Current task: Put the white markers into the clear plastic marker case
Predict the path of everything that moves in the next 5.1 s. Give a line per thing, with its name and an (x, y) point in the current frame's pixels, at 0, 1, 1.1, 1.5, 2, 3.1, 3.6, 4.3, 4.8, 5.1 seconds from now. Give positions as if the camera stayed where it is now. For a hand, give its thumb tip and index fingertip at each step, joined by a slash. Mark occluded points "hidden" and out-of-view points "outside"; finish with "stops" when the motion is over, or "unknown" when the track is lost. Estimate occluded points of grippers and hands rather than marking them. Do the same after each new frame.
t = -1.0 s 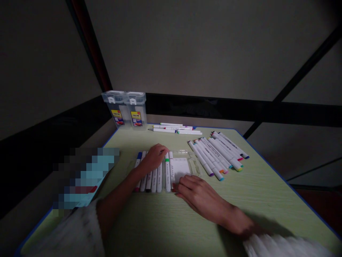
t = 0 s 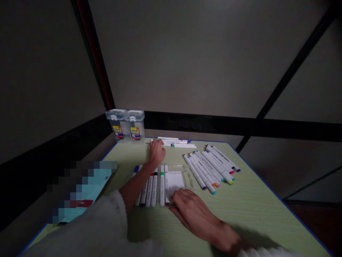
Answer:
white marker with blue cap: (166, 145) (164, 146) (163, 146) (162, 151) (167, 148) (170, 182) stops
left hand: (161, 147)/(164, 144) (166, 152)/(163, 143) (164, 152)/(163, 144) (157, 151)/(162, 151) (162, 147)/(167, 148) (173, 181)/(174, 182) (173, 181)/(175, 184) (167, 185)/(175, 178) stops
right hand: (171, 208)/(173, 208) (171, 208)/(172, 208) (171, 208)/(172, 208) (171, 207)/(172, 207) (171, 208)/(175, 209) (171, 206)/(171, 205) (171, 206)/(172, 207) (176, 206)/(171, 193) stops

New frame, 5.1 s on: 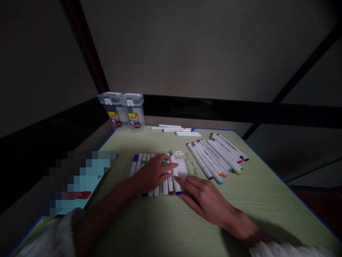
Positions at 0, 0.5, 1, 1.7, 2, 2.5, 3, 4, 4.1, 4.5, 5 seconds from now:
white marker with blue cap: (175, 173) (175, 172) (174, 172) (174, 174) (175, 174) (174, 173) (174, 172) (197, 148) (204, 145) (212, 151) (211, 150)
left hand: (170, 175)/(178, 166) (170, 175)/(179, 164) (169, 175)/(178, 166) (169, 175)/(178, 167) (170, 174)/(179, 167) (170, 174)/(179, 161) (168, 174)/(175, 157) (169, 173)/(176, 159) (169, 173)/(176, 159) (169, 173)/(175, 162) (169, 173)/(173, 166)
right hand: (180, 195)/(173, 180) (180, 196)/(170, 186) (180, 196)/(170, 186) (180, 196)/(175, 189) (180, 195)/(177, 191) (180, 196)/(176, 189) (177, 200)/(168, 183) (201, 167)/(195, 164) (207, 163)/(202, 159) (214, 164)/(209, 157) (213, 163)/(210, 158)

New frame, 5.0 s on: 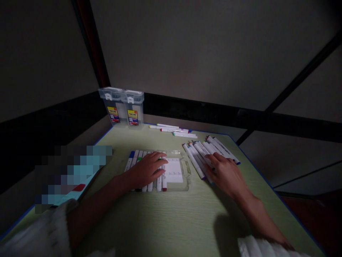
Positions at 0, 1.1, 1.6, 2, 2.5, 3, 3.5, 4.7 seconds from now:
white marker with mint green cap: (185, 135) (184, 138) (176, 141) (167, 152) (164, 162) (166, 167) (178, 162) (177, 174)
clear plastic marker case: (157, 171) (157, 171) (157, 171) (157, 171) (156, 174) (153, 181) stops
left hand: (165, 171)/(169, 165) (175, 140)/(177, 138) (168, 138)/(170, 139) (154, 148)/(153, 147) (154, 147)/(151, 148) (157, 150)/(154, 152) (163, 157)/(158, 157) (176, 188)/(175, 160)
right hand: (207, 164)/(205, 159) (197, 172)/(196, 174) (197, 172)/(195, 174) (186, 178)/(188, 181) (177, 195)/(174, 200) (177, 195)/(182, 197) (195, 167)/(197, 167) (177, 188)/(168, 189)

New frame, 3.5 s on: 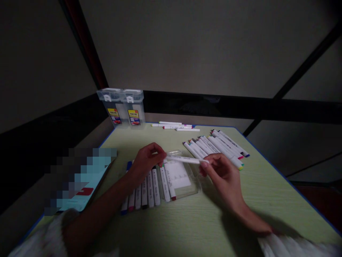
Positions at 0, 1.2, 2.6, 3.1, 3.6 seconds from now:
white marker with mint green cap: (185, 160) (184, 172) (174, 177) stops
left hand: (168, 155)/(163, 156) (184, 186)/(181, 157) (175, 167)/(169, 155) (171, 168)/(171, 157) (171, 170)/(171, 159)
right hand: (202, 164)/(205, 164) (186, 187)/(176, 189) (177, 207)/(173, 192) (177, 207)/(175, 189) (177, 207)/(176, 193)

